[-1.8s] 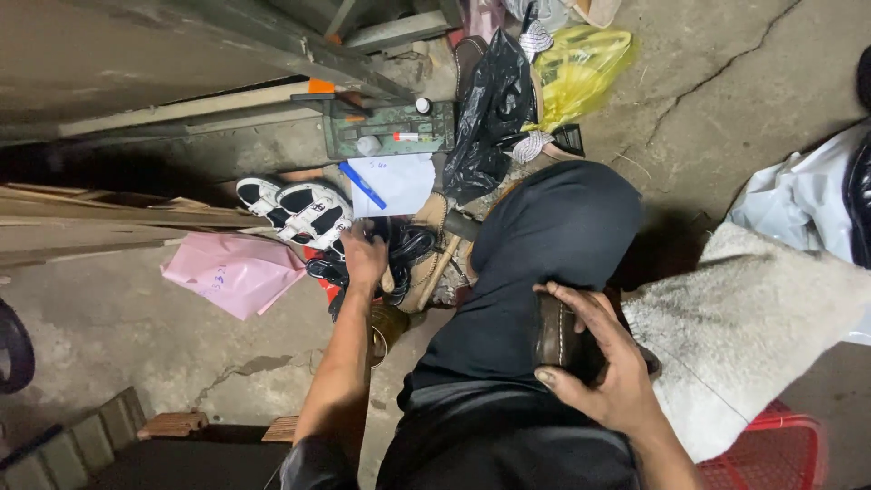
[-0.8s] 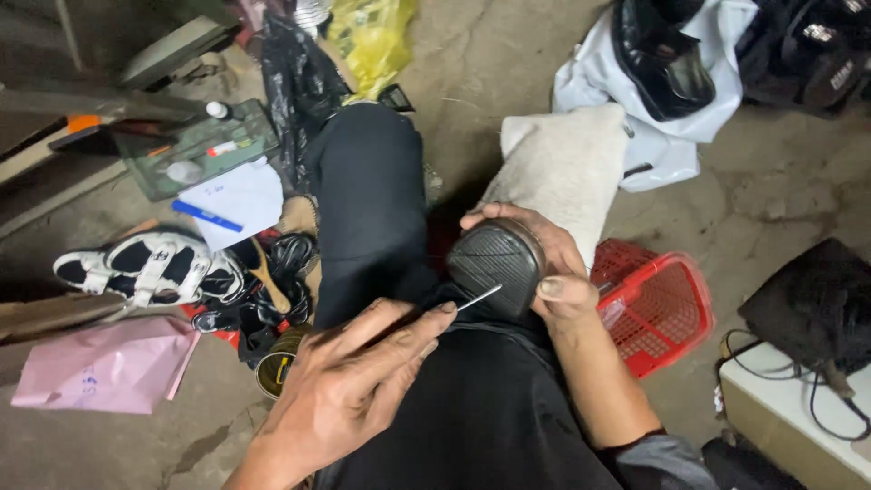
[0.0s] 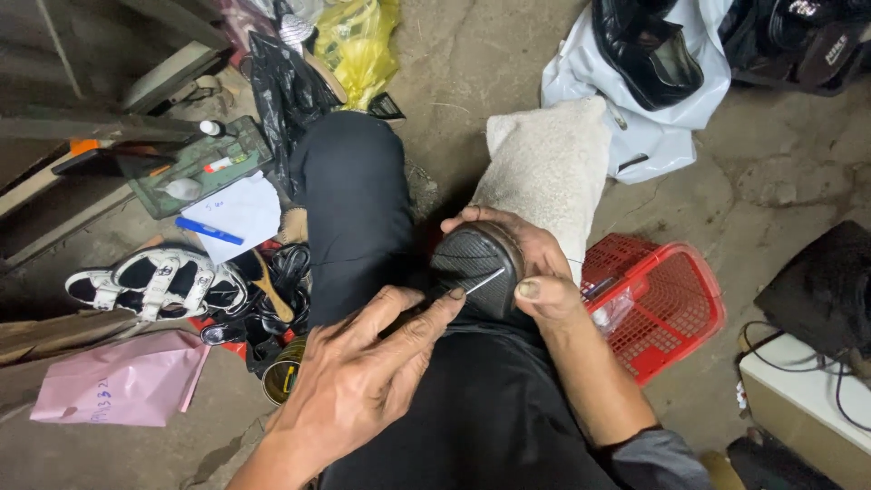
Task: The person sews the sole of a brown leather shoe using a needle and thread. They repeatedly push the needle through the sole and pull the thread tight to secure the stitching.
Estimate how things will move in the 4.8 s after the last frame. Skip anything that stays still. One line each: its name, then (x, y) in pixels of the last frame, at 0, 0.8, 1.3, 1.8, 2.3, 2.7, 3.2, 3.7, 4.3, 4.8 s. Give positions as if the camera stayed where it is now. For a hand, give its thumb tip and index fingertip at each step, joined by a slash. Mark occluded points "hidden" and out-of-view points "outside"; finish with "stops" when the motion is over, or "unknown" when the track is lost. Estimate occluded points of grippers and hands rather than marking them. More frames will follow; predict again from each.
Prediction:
brown leather shoe: (480, 269) (425, 284) (427, 287) (430, 284) (427, 285) (432, 281) (426, 294) (426, 294) (423, 295) (430, 297)
wooden-handled stitching awl: (429, 302) (259, 329) (284, 324) (292, 332) (288, 321) (299, 322) (276, 325) (286, 307) (250, 323) (250, 323)
thin black thread: (508, 244) (508, 244) (508, 244) (508, 244) (508, 244) (508, 244) (534, 252) (556, 259) stops
left hand: (421, 336)/(460, 294) (255, 347)/(297, 315) (284, 348)/(318, 310) (284, 366)/(330, 307) (282, 355)/(323, 302) (296, 362)/(333, 322) (274, 364)/(318, 316) (297, 328)/(314, 302) (134, 255)/(137, 240) (156, 166)/(85, 191)
right hand: (518, 290)/(467, 213) (340, 322)/(328, 253) (345, 321)/(329, 255) (341, 319)/(325, 256) (333, 318)/(317, 253) (327, 313)/(319, 253) (505, 223)/(502, 209) (597, 280)/(585, 271) (473, 295)/(464, 280) (478, 299)/(472, 287)

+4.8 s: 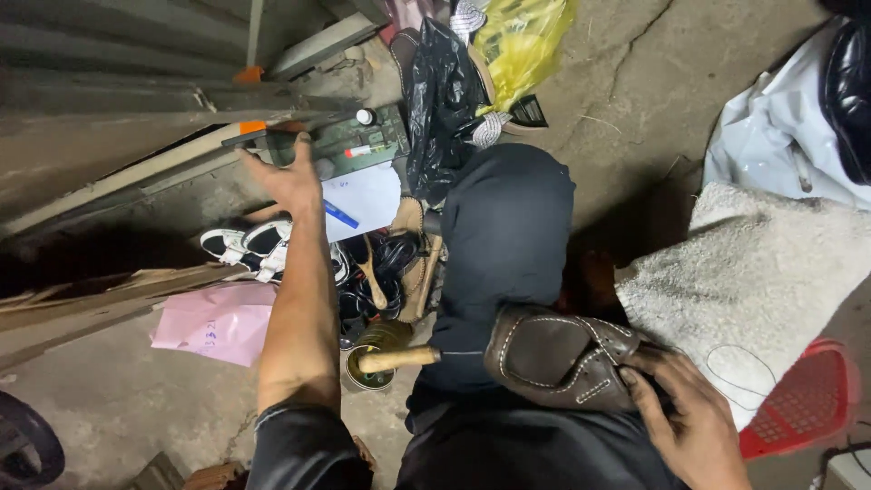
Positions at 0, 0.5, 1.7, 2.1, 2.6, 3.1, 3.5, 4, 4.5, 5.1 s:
brown leather shoe: (572, 359) (575, 355) (574, 355) (574, 358) (600, 372) (600, 372) (594, 376) (593, 371) (596, 381) (561, 369)
thin black thread: (738, 373) (738, 373) (738, 373) (738, 373) (738, 373) (738, 373) (758, 381) (791, 394) (831, 446) (831, 446)
left hand: (301, 139)/(236, 152) (291, 134)/(237, 157) (297, 139)/(233, 152) (310, 225)/(261, 220) (291, 314)/(279, 296) (381, 457)/(378, 439) (570, 476)/(570, 455) (604, 392)/(635, 361) (623, 442)/(620, 445) (615, 393)/(613, 381)
right hand: (634, 382)/(625, 363) (634, 378)/(628, 360) (636, 382)/(629, 360) (649, 384)/(643, 362) unknown

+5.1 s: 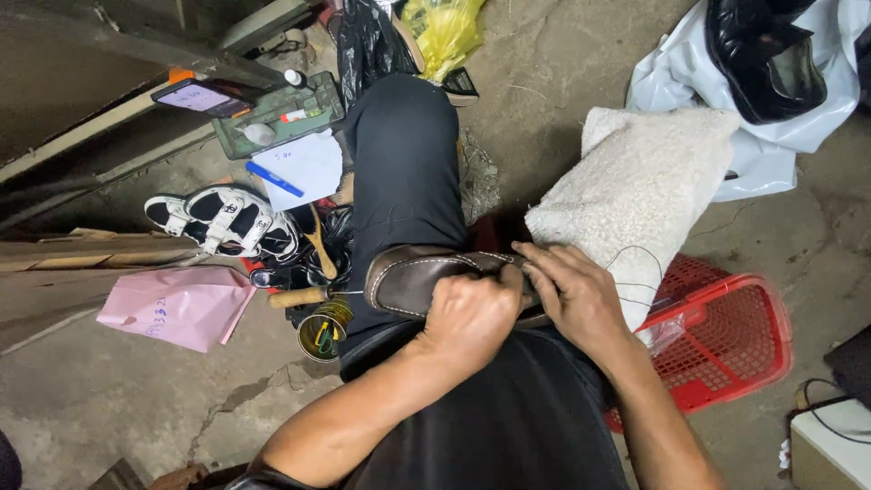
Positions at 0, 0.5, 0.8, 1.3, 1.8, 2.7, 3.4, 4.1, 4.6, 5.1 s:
thin black thread: (634, 275) (630, 253) (625, 264) (631, 264) (624, 264) (619, 262) (615, 270) (602, 267) (608, 268) (609, 275)
left hand: (508, 292)/(507, 283) (508, 295)/(515, 265) (496, 296)/(509, 257) (508, 283)/(514, 253) (506, 288)/(514, 258) (418, 301)/(413, 276) (337, 315)/(360, 294) (304, 320)/(346, 298) (316, 315)/(355, 298) (324, 314)/(354, 293)
right hand: (523, 266)/(514, 245) (584, 289)/(576, 279) (691, 299)/(683, 285) (537, 278)/(530, 277) (573, 336)/(556, 346) (504, 256)/(470, 267) (472, 265)/(446, 275) (462, 256)/(439, 273) (465, 275)/(439, 282) (479, 293)/(449, 296)

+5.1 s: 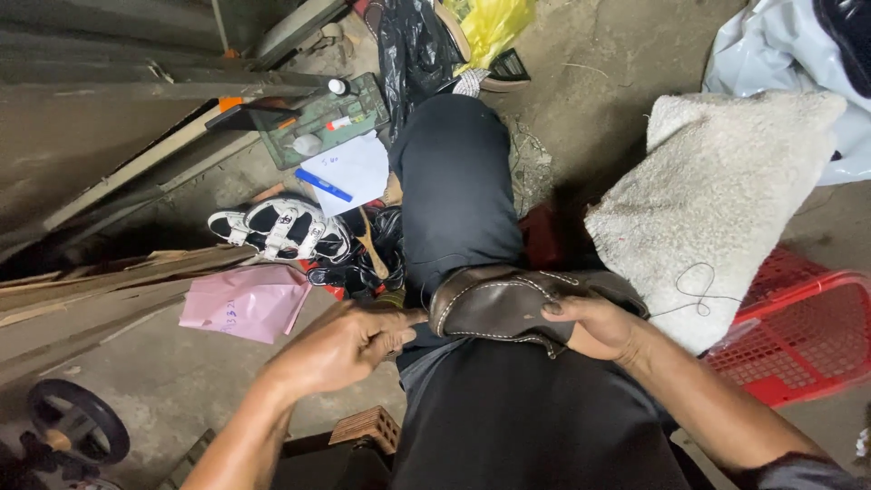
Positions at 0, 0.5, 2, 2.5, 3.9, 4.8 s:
brown leather shoe: (524, 308) (524, 307) (536, 303) (541, 306) (520, 305) (524, 305)
thin black thread: (695, 290) (695, 288) hidden hidden (685, 336) (700, 337)
left hand: (396, 347)/(422, 322) (407, 337)/(420, 324) (413, 336)/(427, 314) (414, 338)/(425, 317) (405, 325)/(427, 311) (425, 327)/(437, 326)
right hand: (548, 311)/(514, 311) (550, 306)/(514, 301) (640, 325)/(624, 314) (637, 328)/(613, 316) (547, 282)/(507, 290) (536, 292)/(504, 295)

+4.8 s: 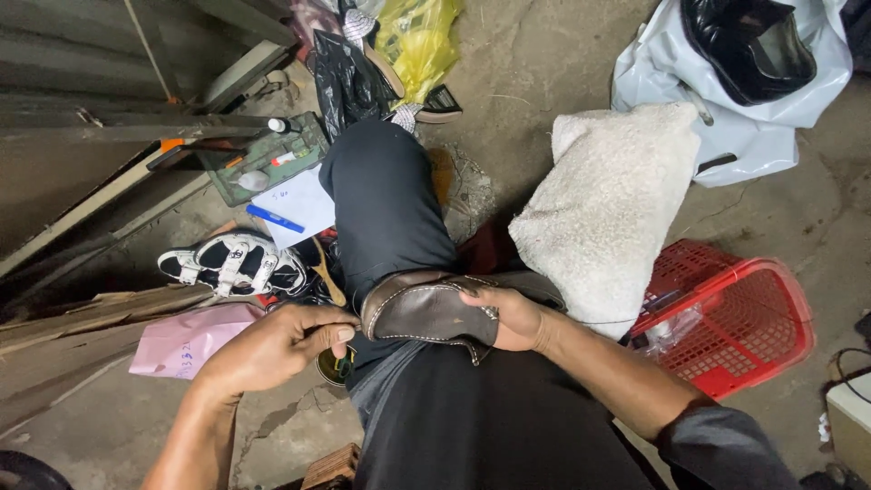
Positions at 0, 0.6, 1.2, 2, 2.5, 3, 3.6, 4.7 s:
brown leather shoe: (452, 309) (457, 310) (460, 309) (450, 302) (458, 299) (458, 300) (430, 300) (405, 290)
wooden-handled stitching awl: (316, 329) (325, 340) (332, 336) (315, 327) (312, 328) (210, 349) (318, 316) (289, 293)
thin black thread: (606, 321) (609, 321) hidden hidden hidden (320, 317) (605, 258) (345, 277)
left hand: (349, 333)/(366, 334) (359, 338)/(368, 335) (358, 341)/(362, 331) (361, 329)/(330, 336) (362, 330)/(317, 337) (267, 345)/(226, 351) (364, 329)/(321, 244) (320, 275)/(323, 262)
right hand: (461, 296)/(433, 301) (462, 297)/(438, 301) (498, 339)/(516, 341) (498, 321)/(485, 315) (511, 319)/(493, 311) (501, 325)/(490, 311) (653, 270)/(649, 246) (379, 317)/(352, 235)

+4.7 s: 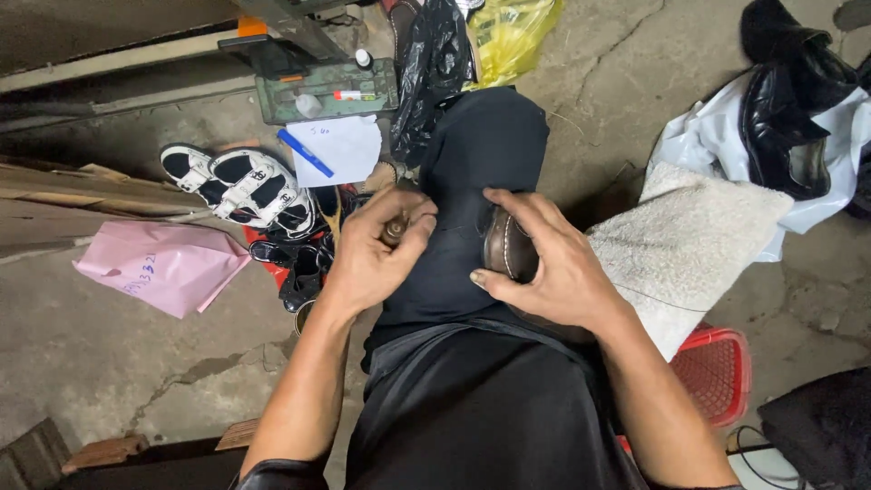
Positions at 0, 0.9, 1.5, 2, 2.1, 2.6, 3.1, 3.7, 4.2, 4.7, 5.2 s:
brown leather shoe: (528, 261) (541, 276) (574, 286) (558, 287) (572, 283) (565, 282) (554, 274) (564, 268) (601, 269) (613, 276) (539, 263)
wooden-handled stitching awl: (395, 230) (202, 317) (412, 251) (444, 254) (441, 256) (429, 250) (435, 243) (463, 259) (546, 272) (528, 271) (89, 340)
thin black thread: (460, 231) (430, 248) (653, 318) (609, 290) (614, 294) (629, 307) (694, 308) (508, 244) (585, 241) (451, 250) (395, 254)
left hand: (434, 222)/(443, 210) (258, 286)/(251, 317) (462, 258)/(447, 231) (491, 264)/(471, 238) (490, 264)/(471, 240) (481, 263)/(437, 236) (469, 229)/(468, 216) (486, 235)/(495, 201) (561, 231)/(586, 184) (578, 272)/(589, 189) (75, 301)/(61, 287)
right hand: (480, 281)/(484, 193) (481, 292)/(490, 222) (681, 351)/(664, 337) (621, 312)/(635, 297) (642, 318)/(645, 308) (762, 324)/(771, 341) (515, 299)/(534, 237) (515, 286)/(526, 212) (568, 292)/(592, 212) (573, 301)/(596, 218) (480, 277)/(507, 203)

